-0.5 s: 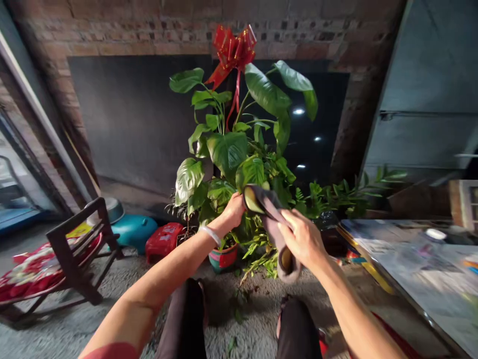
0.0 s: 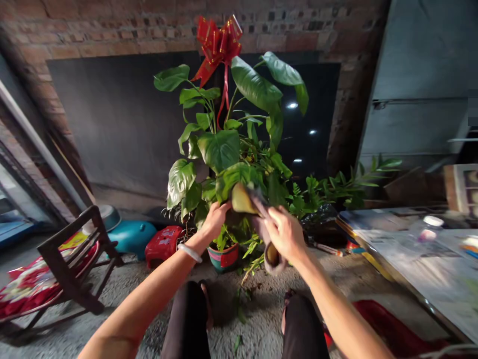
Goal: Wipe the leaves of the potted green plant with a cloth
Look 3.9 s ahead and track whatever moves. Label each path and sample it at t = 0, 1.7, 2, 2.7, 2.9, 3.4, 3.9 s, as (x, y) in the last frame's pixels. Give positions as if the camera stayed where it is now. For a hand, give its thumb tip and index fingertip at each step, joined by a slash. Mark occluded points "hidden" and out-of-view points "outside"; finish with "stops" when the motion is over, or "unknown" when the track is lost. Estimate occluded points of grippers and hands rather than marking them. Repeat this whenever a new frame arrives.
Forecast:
grey and yellow cloth: (259, 217) hidden (311, 288) (329, 239) (333, 227) (312, 227) (321, 271)

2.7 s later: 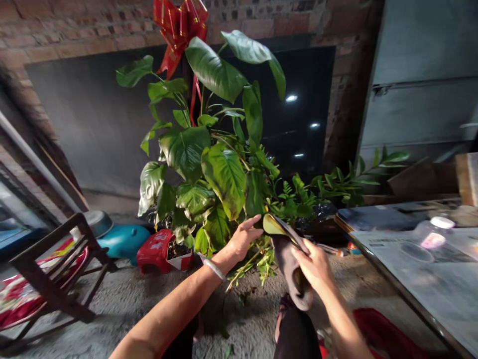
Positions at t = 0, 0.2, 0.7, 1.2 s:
grey and yellow cloth: (312, 250) (316, 236) (292, 236) (298, 292)
left hand: (266, 231)/(266, 217) (277, 231)/(273, 209) (232, 243)/(233, 227) (229, 236)/(232, 226)

